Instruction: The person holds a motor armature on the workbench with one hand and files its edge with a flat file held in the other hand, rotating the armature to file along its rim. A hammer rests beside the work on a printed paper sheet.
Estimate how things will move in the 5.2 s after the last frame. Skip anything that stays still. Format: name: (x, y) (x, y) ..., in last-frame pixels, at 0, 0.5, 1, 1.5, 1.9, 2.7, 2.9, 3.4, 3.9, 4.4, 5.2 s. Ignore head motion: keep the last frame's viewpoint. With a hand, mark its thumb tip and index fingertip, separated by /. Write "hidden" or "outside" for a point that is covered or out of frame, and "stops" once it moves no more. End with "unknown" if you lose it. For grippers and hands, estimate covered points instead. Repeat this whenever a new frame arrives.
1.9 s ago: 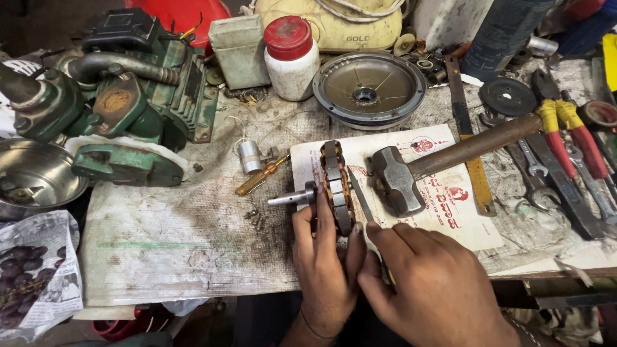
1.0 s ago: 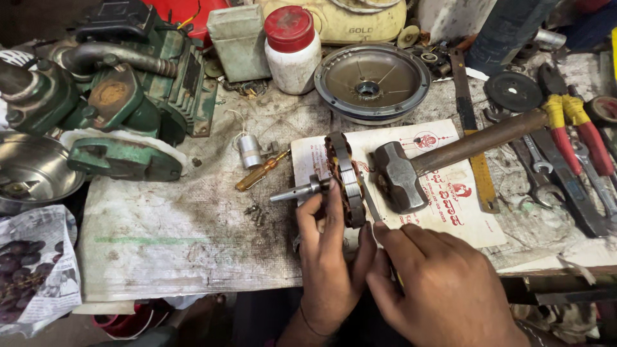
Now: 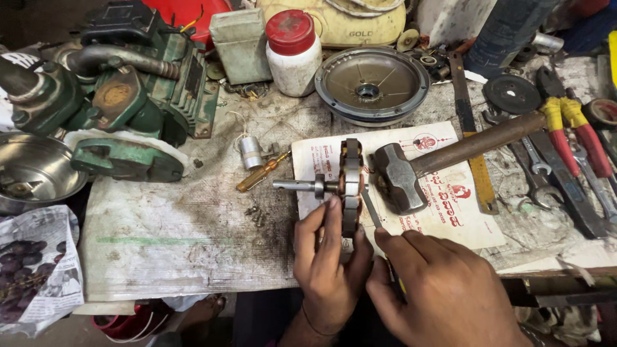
motor armature with copper windings and shaft: (349, 186) (353, 182) (348, 180) (337, 192) (343, 191) (353, 185) stops
left hand: (360, 229)/(336, 197) (370, 230)/(346, 197) (369, 228)/(337, 192) (373, 235)/(343, 229) (377, 232)/(346, 217) (376, 233)/(351, 206) (374, 234)/(349, 208) (375, 238)/(348, 209) (377, 235)/(347, 208) (375, 232)/(346, 205) (376, 240)/(348, 204)
right hand: (377, 276)/(388, 242) (376, 262)/(388, 233) (375, 259)/(382, 221) (377, 271)/(379, 232) (387, 273)/(394, 247) (392, 264)/(399, 242) (390, 264)/(396, 237) (393, 267)/(398, 236) (393, 263)/(399, 233) (391, 269)/(397, 240) (389, 263)/(395, 232)

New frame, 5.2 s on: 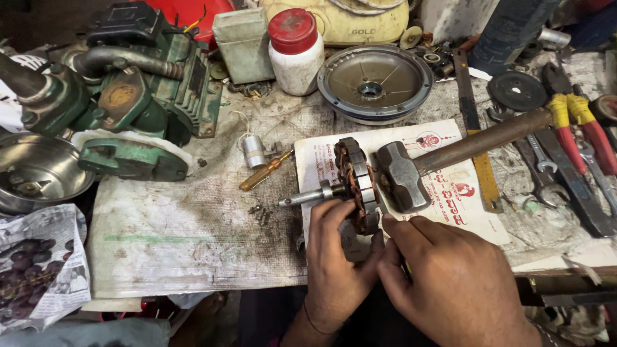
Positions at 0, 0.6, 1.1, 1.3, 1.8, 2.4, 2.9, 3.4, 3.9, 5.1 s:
left hand: (378, 238)/(350, 202) (375, 231)/(347, 196) (373, 232)/(346, 191) (375, 236)/(345, 193) (376, 238)/(344, 193) (375, 236)/(342, 190) (377, 234)/(343, 186) (375, 234)/(342, 186) (375, 234)/(342, 185) (377, 234)/(346, 188)
right hand: (392, 261)/(398, 230) (391, 265)/(397, 233) (389, 261)/(395, 231) (390, 266)/(397, 231) (389, 268)/(398, 241) (392, 270)/(399, 243) (391, 262)/(396, 227) (390, 266)/(393, 230) (389, 263)/(393, 231) (395, 267)/(401, 243)

